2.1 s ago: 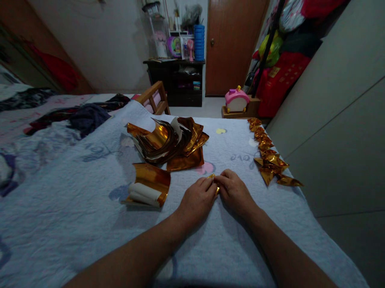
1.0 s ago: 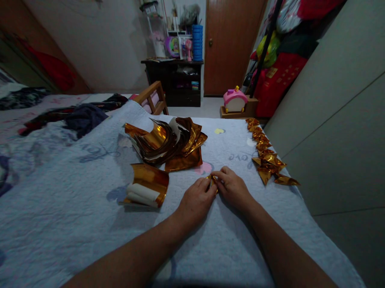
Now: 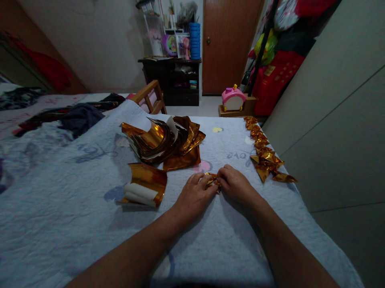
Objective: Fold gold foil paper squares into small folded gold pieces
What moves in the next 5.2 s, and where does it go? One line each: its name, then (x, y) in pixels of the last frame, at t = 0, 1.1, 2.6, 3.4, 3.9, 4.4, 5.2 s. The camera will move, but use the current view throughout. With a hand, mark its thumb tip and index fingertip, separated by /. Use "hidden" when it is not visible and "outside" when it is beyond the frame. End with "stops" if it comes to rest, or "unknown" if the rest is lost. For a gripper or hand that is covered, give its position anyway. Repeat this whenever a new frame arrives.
right hand: (219, 178)/(218, 181) (221, 177)/(220, 180) (221, 179)/(221, 177) stops

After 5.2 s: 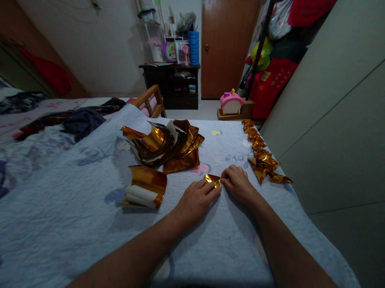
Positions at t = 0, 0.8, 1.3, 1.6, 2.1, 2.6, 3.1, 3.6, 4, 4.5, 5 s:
left hand: (215, 197)/(222, 189) (216, 197)/(221, 191) (215, 198)/(220, 193) (215, 199)/(220, 192) (215, 198)/(220, 193) (214, 196)/(222, 190) (212, 196)/(217, 194) (215, 195)/(219, 192) (214, 194)/(216, 193) (213, 193)/(215, 194) (211, 193)/(213, 193)
right hand: (223, 179)/(222, 180) (223, 179)/(222, 180) (219, 183)/(221, 176) (220, 179)/(221, 174) (219, 180)/(221, 174) (219, 185)/(222, 174) (218, 184)/(221, 174) (222, 188)/(217, 186) (221, 189)/(216, 186) (217, 188)/(216, 185) (213, 189)/(215, 184)

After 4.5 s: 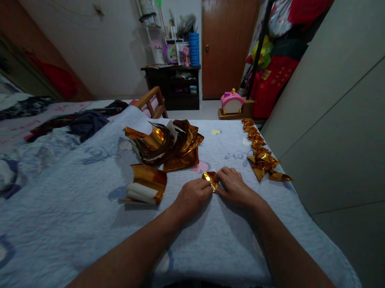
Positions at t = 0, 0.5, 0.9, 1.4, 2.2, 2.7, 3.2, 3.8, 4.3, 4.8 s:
left hand: (212, 191)/(214, 192) (210, 191)/(213, 191) (210, 192)/(213, 192) (210, 191)/(214, 189) (209, 188)/(211, 186) (210, 188)/(212, 188) (210, 187)/(211, 187) (210, 187)/(210, 185) (205, 184)/(207, 185) (206, 184)/(208, 185)
right hand: (216, 186)/(215, 183) (212, 187)/(214, 182) (216, 187)/(214, 183) (221, 190)/(214, 183) (212, 188)/(210, 178) (211, 186)/(212, 188) (211, 184)/(212, 185) (211, 183)/(213, 185) (219, 183)/(216, 180) (218, 180)/(215, 175)

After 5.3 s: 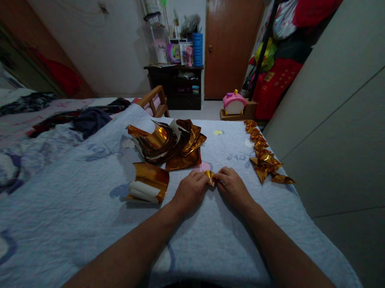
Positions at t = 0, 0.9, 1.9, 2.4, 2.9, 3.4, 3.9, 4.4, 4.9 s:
left hand: (208, 185)/(210, 185) (207, 183)/(210, 185) (204, 179)/(206, 181) (203, 178)/(205, 178) (204, 179)/(203, 181) (204, 179)/(203, 180) (203, 180)/(203, 181) (206, 179)/(208, 181) (207, 179)/(206, 183)

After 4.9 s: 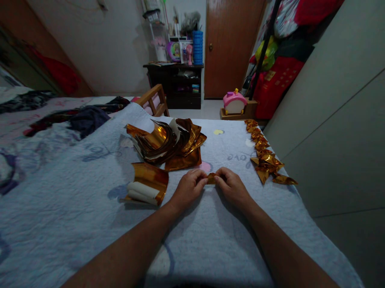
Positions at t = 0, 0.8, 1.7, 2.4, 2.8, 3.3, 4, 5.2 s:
left hand: (207, 180)/(206, 183) (206, 181)/(207, 174) (206, 183)/(209, 181) (204, 185)/(205, 184) (202, 185)/(204, 183) (202, 186)/(205, 184) (200, 186)/(204, 185) (207, 187)/(203, 178)
right hand: (216, 177)/(215, 181) (216, 177)/(215, 178) (219, 177)/(216, 178) (210, 180)/(214, 181) (209, 182)/(215, 179) (220, 177)/(221, 169) (205, 185)/(210, 171) (217, 179)/(217, 177)

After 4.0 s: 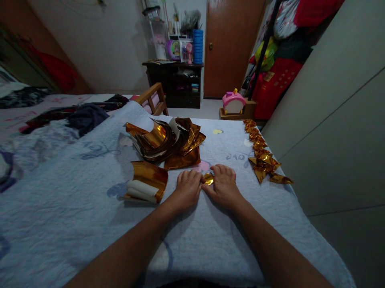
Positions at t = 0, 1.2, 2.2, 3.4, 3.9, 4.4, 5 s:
left hand: (199, 185)/(203, 183) (206, 186)/(202, 176) (205, 182)/(206, 183) (203, 177)/(207, 174) (205, 177)/(206, 176) (208, 175)/(208, 180) (206, 176)/(208, 176)
right hand: (204, 183)/(208, 170) (216, 178)/(215, 176) (215, 179)/(213, 181) (215, 176)/(213, 179) (216, 177)/(215, 177) stops

